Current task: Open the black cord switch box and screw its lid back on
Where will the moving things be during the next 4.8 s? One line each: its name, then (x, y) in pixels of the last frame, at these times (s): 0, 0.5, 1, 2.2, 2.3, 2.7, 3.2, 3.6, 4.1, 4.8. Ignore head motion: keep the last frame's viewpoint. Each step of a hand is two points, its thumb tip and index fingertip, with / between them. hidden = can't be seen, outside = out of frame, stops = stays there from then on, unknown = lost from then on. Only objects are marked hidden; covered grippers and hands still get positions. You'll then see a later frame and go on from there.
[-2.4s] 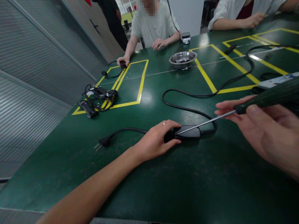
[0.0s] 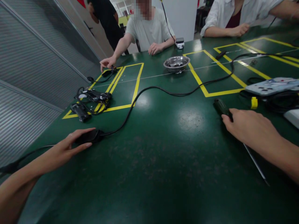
long screwdriver with dark green handle: (234, 128) (235, 126) (246, 123) stops
black switch box lid: (87, 136) (83, 130) (153, 135) (219, 107) (219, 107) (214, 103) (213, 111) stops
black switch box bottom shell: (92, 141) (93, 138) (93, 138) (90, 140) (89, 141) (90, 139) (94, 137) (89, 138) (145, 112) (178, 147)
circuit board with attached black power cord: (103, 134) (94, 134) (94, 134) (90, 136) (89, 137) (86, 135) (87, 111) (85, 111) (88, 113) (133, 116)
left hand: (92, 138)/(98, 130) (90, 133)/(90, 125) (152, 144)/(155, 126) (93, 139)/(91, 128) (93, 140)/(88, 127) (90, 137)/(84, 130) (87, 113)/(84, 110) (86, 113)/(83, 110) (89, 115)/(87, 112) (139, 120)/(130, 112)
right hand: (223, 116)/(231, 121) (218, 117)/(228, 113) (176, 152)/(171, 122) (228, 97)/(215, 97) (227, 96)/(214, 97) (218, 95)/(206, 98) (176, 134)/(171, 119) (98, 148)/(96, 139) (148, 124)/(147, 118) (190, 154)/(185, 149)

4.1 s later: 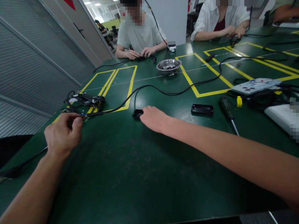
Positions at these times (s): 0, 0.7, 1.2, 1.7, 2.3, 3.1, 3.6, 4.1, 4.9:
black switch box lid: (203, 110) (203, 110) (203, 110) (203, 110) (203, 110) (203, 110) (203, 110) (202, 111) (202, 117)
black switch box bottom shell: (139, 114) (171, 146) (179, 145) (175, 149) (175, 151) (175, 151) (174, 151) (174, 152) (173, 153)
circuit board with attached black power cord: (79, 118) (125, 118) (162, 140) (174, 144) (176, 145) (175, 145) stops
left hand: (81, 120)/(78, 116) (131, 122)/(123, 115) (169, 150)/(159, 133) (174, 157)/(172, 137) (171, 156)/(173, 140) (166, 155)/(169, 139) (157, 148)/(159, 149) (157, 149)/(158, 147) (168, 155)/(171, 139)
right hand: (142, 126)/(141, 120) (183, 152)/(178, 148) (189, 152)/(185, 137) (193, 143)/(185, 140) (191, 145)/(188, 142) (193, 147)/(187, 146) (191, 145)/(186, 143) (203, 116)/(200, 106) (203, 123)/(199, 110)

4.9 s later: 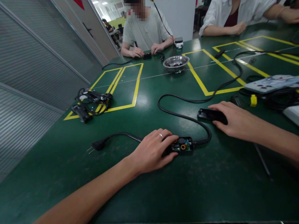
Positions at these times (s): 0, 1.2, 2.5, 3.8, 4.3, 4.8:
black switch box lid: (211, 116) (201, 129) (180, 142) (184, 138) stops
circuit board with attached black power cord: (181, 145) (181, 145) (197, 141) stops
left hand: (176, 154)/(179, 138) (175, 155)/(176, 137) (178, 156)/(177, 138) (179, 156)/(193, 148) stops
right hand: (212, 122)/(208, 109) (205, 142)/(199, 117) (196, 149)/(181, 140) unknown

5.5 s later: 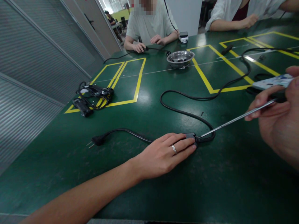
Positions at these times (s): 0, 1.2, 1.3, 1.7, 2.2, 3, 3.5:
long screwdriver with dark green handle: (275, 100) (269, 101) (270, 101) (266, 100) (263, 101) (268, 100) (265, 103)
black switch box lid: (187, 136) (187, 142) (187, 142) (187, 141) (187, 142) (188, 138) (188, 136)
right hand: (283, 83)/(289, 70) (279, 84)/(282, 71) (279, 83)/(280, 71) (280, 80)/(272, 77) (275, 82)/(269, 78) (281, 82)/(277, 77) (269, 89)/(275, 86)

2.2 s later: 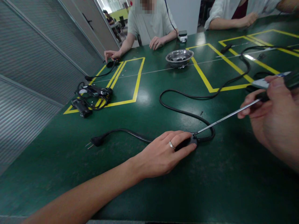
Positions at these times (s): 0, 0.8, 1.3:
black switch box lid: (185, 142) (186, 137) (186, 136)
right hand: (272, 80)/(266, 77) (278, 80)/(274, 75) (266, 88)/(271, 84)

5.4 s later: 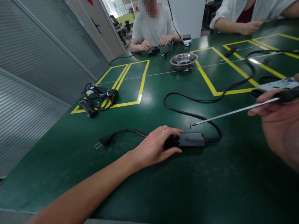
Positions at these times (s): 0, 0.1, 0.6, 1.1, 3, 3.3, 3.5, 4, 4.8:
long screwdriver with dark green handle: (279, 98) (262, 104) (239, 113) (241, 113) (248, 122) (242, 113) (267, 103) (248, 119) (250, 121)
black switch box lid: (191, 139) (190, 139) (190, 139) (191, 139) (192, 139) (191, 139) (192, 139) (190, 138) (98, 123)
black switch box bottom shell: (191, 147) (190, 147) (190, 146) (191, 146) (192, 147) (191, 147) (192, 147) (192, 146) (101, 128)
circuit board with attached black power cord: (207, 141) (207, 140) (207, 140) (207, 140) (208, 140) (208, 140) (208, 140) (206, 139) (113, 122)
small black screw: (190, 126) (184, 132) (177, 142) (180, 142) hidden hidden hidden hidden hidden
left hand: (181, 153)/(181, 135) (178, 151)/(180, 131) (171, 146)/(178, 136) (178, 153)/(182, 142) (183, 151)/(184, 137) (183, 151)/(184, 137) (182, 151)/(184, 137) (185, 149)/(188, 131) (104, 125)/(104, 119)
right hand: outside/(294, 77) outside/(278, 83) (266, 100)/(248, 95) (267, 100)/(250, 95) (255, 119)/(255, 112) (253, 96)/(246, 103) (267, 79)/(250, 94) (233, 110)/(246, 115) (235, 109)/(246, 112)

